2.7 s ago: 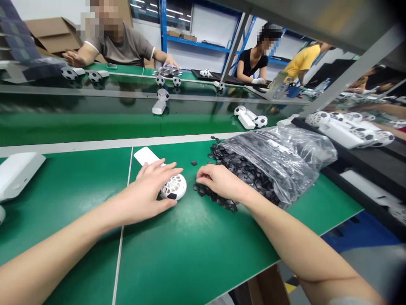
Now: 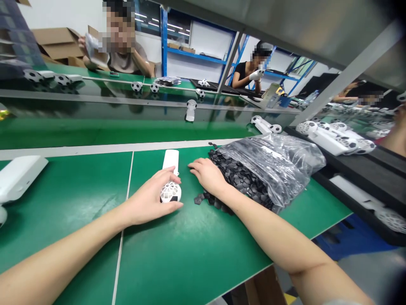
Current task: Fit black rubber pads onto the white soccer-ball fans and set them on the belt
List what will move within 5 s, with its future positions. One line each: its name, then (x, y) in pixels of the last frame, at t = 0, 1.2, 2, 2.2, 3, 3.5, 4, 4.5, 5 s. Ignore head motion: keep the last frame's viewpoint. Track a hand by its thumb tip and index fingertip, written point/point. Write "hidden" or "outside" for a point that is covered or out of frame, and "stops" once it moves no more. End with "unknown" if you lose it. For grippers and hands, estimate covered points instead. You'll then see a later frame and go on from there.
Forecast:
white soccer-ball fan: (170, 178) (174, 176) (129, 125) stops
white soccer-ball fan: (14, 186) (14, 186) outside outside (159, 187) (164, 187) (169, 190) (165, 179) (163, 180)
black rubber pad: (191, 168) (173, 189) hidden hidden hidden hidden hidden hidden hidden
black rubber pad: hidden hidden hidden hidden (182, 183) (174, 191) (174, 195) (164, 189) (162, 192)
left hand: (179, 204)/(179, 186) (172, 196)/(178, 181) (51, 191)/(56, 165) outside/(34, 200) (175, 192)/(172, 165) (179, 195)/(175, 169) (174, 197)/(177, 171) (158, 185)/(180, 169) (185, 198)/(176, 173)
right hand: (191, 169)/(188, 168) (174, 190)/(179, 191) unknown

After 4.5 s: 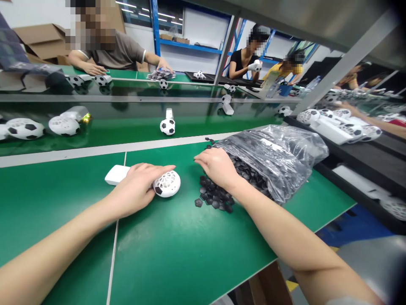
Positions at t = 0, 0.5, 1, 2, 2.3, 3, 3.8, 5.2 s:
white soccer-ball fan: (154, 181) (152, 183) (161, 186) (163, 177) (163, 176) (170, 178) (168, 182) (171, 184)
black rubber pad: (158, 191) (155, 194) (157, 202) hidden hidden hidden hidden hidden
black rubber pad: hidden (170, 193) (172, 205) (153, 193) (154, 194) (155, 196) hidden hidden
black rubber pad: hidden hidden hidden (175, 191) (168, 195) (168, 198) (159, 198) (157, 195)
black rubber pad: hidden hidden hidden hidden hidden hidden (197, 175) (179, 180)
left hand: (151, 187)/(174, 168) (179, 199)/(171, 172) (178, 210)/(180, 180) (167, 201)/(178, 178) (171, 200)/(179, 177) (172, 202)/(179, 177) (163, 205)/(177, 179) (161, 202)/(176, 180)
right hand: (196, 162)/(196, 164) (175, 192)/(174, 194) (197, 158)/(196, 158) (178, 193)/(176, 195) (174, 194)/(176, 198) (206, 173)/(205, 171) (202, 171)/(196, 176) (188, 182)/(177, 182)

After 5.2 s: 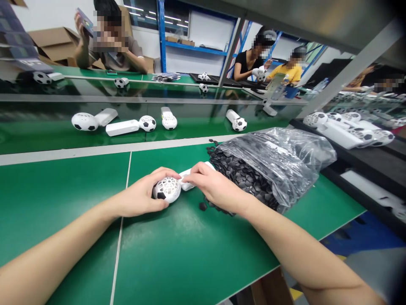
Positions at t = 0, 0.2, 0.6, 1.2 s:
black rubber pad: (183, 180) (192, 179) (186, 188) (178, 197)
left hand: (165, 202)/(180, 181) (165, 203)/(180, 181) (166, 203)/(180, 181) (177, 201)/(181, 183)
right hand: (192, 183)/(181, 183) (195, 178)/(190, 181) (190, 188)/(187, 191) (181, 196)/(180, 199)

